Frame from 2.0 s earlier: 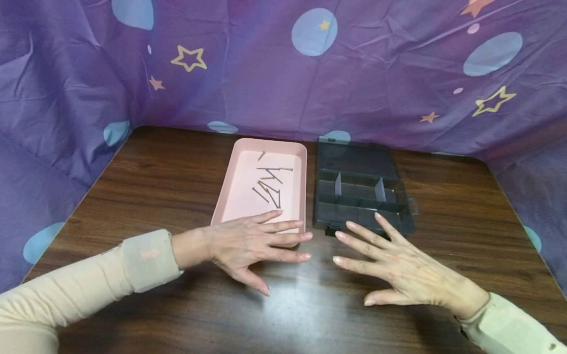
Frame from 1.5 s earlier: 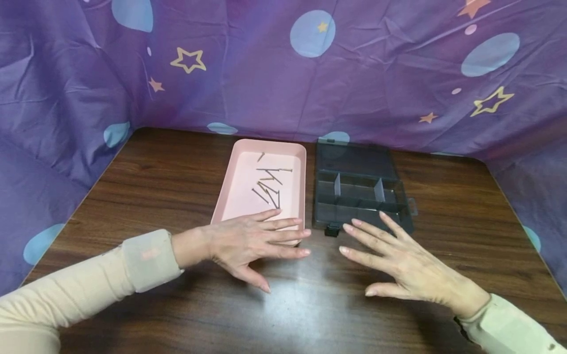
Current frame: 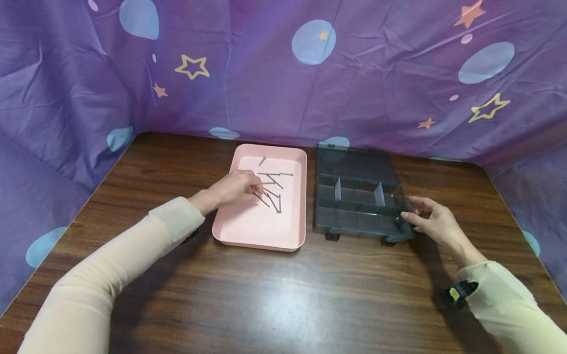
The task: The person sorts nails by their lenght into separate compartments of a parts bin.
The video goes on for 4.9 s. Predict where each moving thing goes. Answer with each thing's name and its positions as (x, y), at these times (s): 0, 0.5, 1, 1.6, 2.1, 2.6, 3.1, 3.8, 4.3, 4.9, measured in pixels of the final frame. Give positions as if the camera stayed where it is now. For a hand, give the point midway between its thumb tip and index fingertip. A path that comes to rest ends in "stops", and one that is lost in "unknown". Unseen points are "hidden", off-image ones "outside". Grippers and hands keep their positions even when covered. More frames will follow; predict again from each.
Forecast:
long silver nail: (263, 202) (263, 202) (264, 204) (264, 206) (273, 197) (307, 182) (333, 180) (358, 186) (362, 193) (362, 198)
left hand: (268, 196) (266, 197) (264, 199) (262, 202) (274, 196) (306, 185) (331, 183) (357, 187) (361, 192) (361, 197)

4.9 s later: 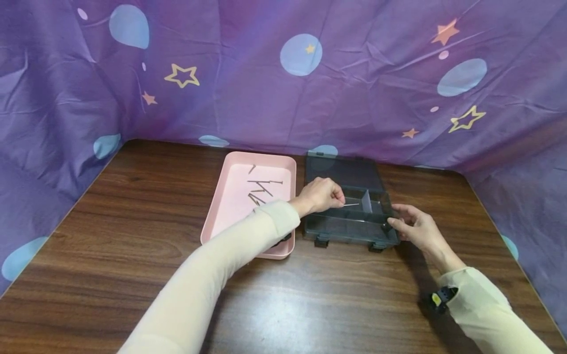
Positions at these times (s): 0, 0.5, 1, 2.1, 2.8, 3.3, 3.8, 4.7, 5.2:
short brass nail: (264, 214) (264, 214) (264, 214) (264, 214) (264, 214) (264, 215) (267, 215) (243, 222) (259, 232)
left hand: (350, 203) (349, 202) (329, 192) (270, 206) (269, 209) (270, 209) (268, 210) (268, 207) (271, 201)

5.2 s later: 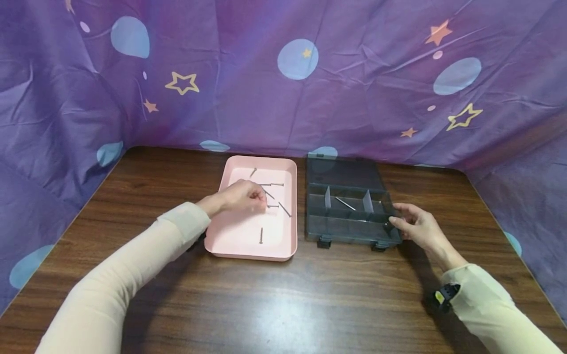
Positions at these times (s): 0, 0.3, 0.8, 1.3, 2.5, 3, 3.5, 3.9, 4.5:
short nail: (272, 206) (278, 199) (290, 187) (327, 187) hidden hidden hidden hidden hidden
short brass nail: (261, 235) (272, 233) (281, 217) (281, 224) stops
left hand: (273, 204) (278, 199) (293, 188) (326, 189) (350, 195) (328, 184) (318, 184) (308, 185) (283, 189)

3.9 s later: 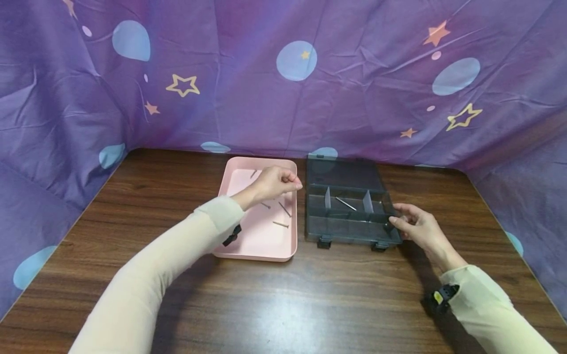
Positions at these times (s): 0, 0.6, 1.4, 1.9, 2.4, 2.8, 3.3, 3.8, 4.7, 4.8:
left hand: (308, 186) (283, 189) (268, 194) (267, 197) (268, 199) stops

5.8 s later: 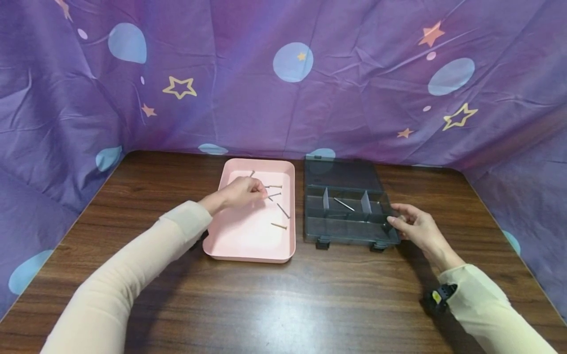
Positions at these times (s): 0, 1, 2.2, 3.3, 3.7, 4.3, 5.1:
long silver nail: (273, 195) (323, 185) (348, 199) stops
left hand: (274, 196) (323, 188) (348, 200) (344, 201) (324, 195) (295, 194) (287, 204)

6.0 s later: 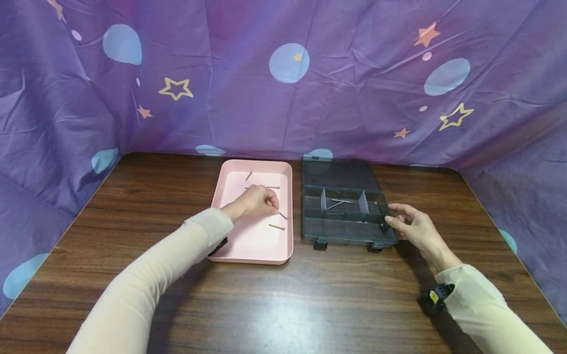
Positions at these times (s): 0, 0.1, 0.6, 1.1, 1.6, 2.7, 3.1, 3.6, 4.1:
long silver nail: (282, 214) (282, 214) (282, 216) (282, 213) (280, 204) (318, 192) (337, 197) (341, 199) (342, 202)
left hand: (284, 210) (284, 211) (282, 212) (283, 211) (282, 203) (320, 192) (336, 197) (342, 200) (343, 201)

